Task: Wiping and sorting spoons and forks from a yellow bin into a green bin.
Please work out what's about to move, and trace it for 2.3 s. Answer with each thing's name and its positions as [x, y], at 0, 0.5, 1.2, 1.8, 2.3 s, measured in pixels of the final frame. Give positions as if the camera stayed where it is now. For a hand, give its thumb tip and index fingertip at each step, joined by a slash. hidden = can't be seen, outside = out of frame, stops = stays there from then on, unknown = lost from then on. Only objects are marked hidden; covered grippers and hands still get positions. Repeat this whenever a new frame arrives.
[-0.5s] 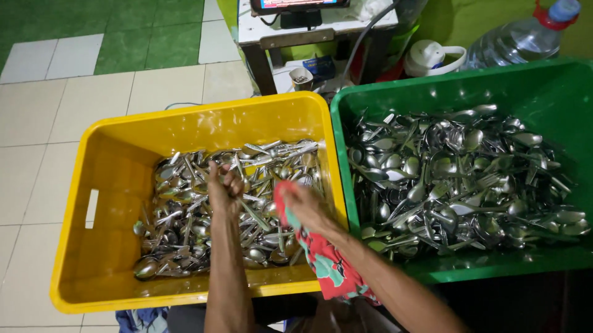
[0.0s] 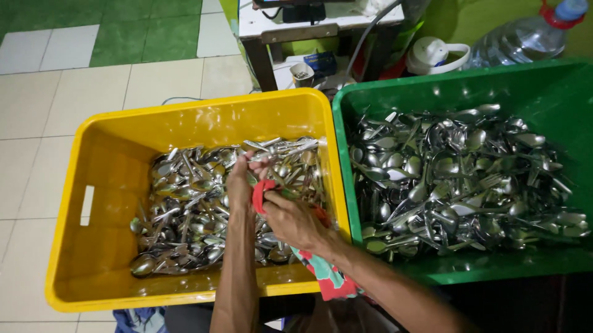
metal spoon: [256, 183] hidden hidden [288, 219] [296, 225]
left hand: [242, 158]/[253, 153] [224, 158]/[242, 154] [274, 165]/[292, 187] [250, 159]/[278, 164] [281, 165]/[298, 158]
right hand: [268, 213]/[265, 209] [269, 208]/[275, 218] [295, 171]/[292, 169] [282, 175]/[279, 167] [291, 180]/[283, 182]

